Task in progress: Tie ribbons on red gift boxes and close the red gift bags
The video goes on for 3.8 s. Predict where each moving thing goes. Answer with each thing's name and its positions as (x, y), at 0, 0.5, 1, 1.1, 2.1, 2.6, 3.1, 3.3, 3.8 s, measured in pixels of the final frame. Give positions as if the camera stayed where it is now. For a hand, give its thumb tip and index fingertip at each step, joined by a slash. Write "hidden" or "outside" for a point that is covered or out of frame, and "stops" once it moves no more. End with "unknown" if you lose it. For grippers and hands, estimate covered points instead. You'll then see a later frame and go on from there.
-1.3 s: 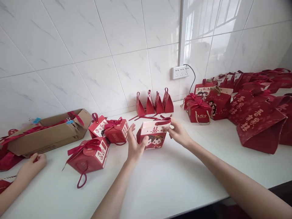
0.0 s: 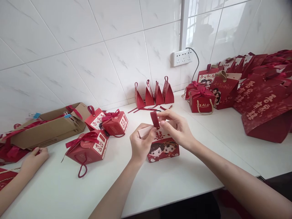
red gift bag with white flap and cartoon couple: (162, 142) (159, 144) (158, 145) (158, 145) (158, 145) (155, 142) (152, 129) (155, 122) (154, 125)
left hand: (155, 128)/(154, 131) (151, 128)/(152, 129) (152, 128)/(152, 130) (152, 128)/(152, 130) (152, 127)/(151, 133) (140, 130)/(142, 139) (125, 128)/(137, 127) (130, 128)/(135, 123) (144, 130)/(145, 125)
right hand: (161, 121)/(156, 119) (158, 127)/(157, 123) (156, 127)/(161, 123) (156, 126)/(162, 123) (155, 125)/(163, 115) (162, 135)/(156, 132) (159, 119)/(156, 124) (162, 119)/(158, 120) (159, 119)/(151, 124)

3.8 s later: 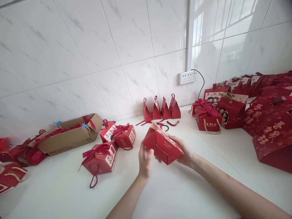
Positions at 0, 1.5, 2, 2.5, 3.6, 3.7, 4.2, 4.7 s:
red gift bag with white flap and cartoon couple: (162, 144) (143, 137) (147, 139) (127, 155) (114, 143) stops
left hand: (153, 147)/(153, 141) (138, 143)/(148, 140) (152, 148)/(147, 145) (133, 167)/(122, 159) (156, 164)/(148, 150) (156, 158)/(148, 147) unknown
right hand: (167, 136)/(159, 141) (158, 156)/(157, 160) unknown

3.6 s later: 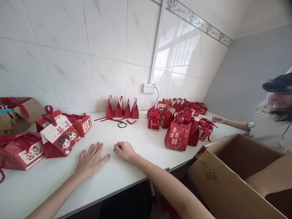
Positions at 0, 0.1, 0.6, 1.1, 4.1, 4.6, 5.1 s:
red floral gift bag with gold characters: (177, 136) (177, 136) (177, 136) (177, 135) (170, 136) (146, 133) (112, 134)
right hand: (116, 146)/(115, 152) (117, 144)/(115, 150) (152, 136)/(150, 134) (177, 139)/(187, 135) (170, 139)/(180, 134) (149, 137)/(153, 131) (116, 135)/(117, 129)

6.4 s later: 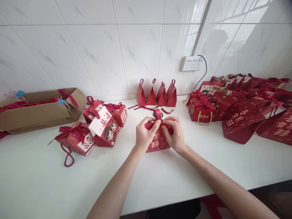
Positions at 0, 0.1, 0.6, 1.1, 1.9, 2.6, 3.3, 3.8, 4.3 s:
red floral gift bag with gold characters: (157, 136) (157, 137) (158, 136) (159, 135) (160, 137) (162, 136) (166, 137) stops
left hand: (160, 121)/(157, 124) (158, 119)/(158, 124) (158, 119)/(158, 126) (158, 118)/(156, 127) (159, 119)/(157, 127) (162, 121)/(160, 127) (166, 126)/(164, 128) (165, 125)/(164, 129) (165, 125)/(162, 130)
right hand: (165, 126)/(163, 123) (164, 125)/(162, 123) (164, 125)/(162, 125) (165, 125)/(162, 124) (164, 123)/(164, 122) (165, 124)/(172, 112) (170, 125)/(176, 114) (170, 125)/(175, 115) (170, 125)/(175, 118)

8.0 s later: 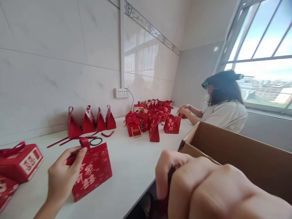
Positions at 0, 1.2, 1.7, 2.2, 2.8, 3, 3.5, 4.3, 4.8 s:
left hand: (87, 150)/(83, 151) (85, 155)/(87, 154) (86, 155)/(84, 157) (86, 158)/(90, 154) (86, 157)/(92, 154) (85, 158)/(91, 154) (86, 157)/(90, 154) (87, 159)/(89, 153) (88, 158)/(85, 158)

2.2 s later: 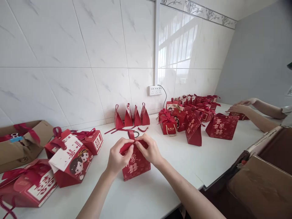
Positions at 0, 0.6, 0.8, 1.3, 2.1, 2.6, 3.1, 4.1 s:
left hand: (132, 145)/(134, 143) (131, 145)/(136, 143) (131, 145)/(135, 143) (131, 145)/(134, 143) (132, 146)/(133, 141) (133, 145)/(130, 145) (135, 145)/(132, 146) (134, 146)/(131, 149)
right hand: (137, 142)/(135, 142) (138, 142)/(136, 143) (137, 142)/(135, 143) (137, 142)/(135, 143) (138, 144)/(136, 145) (140, 143)/(137, 144) (138, 144)/(137, 145) (141, 148)/(140, 144)

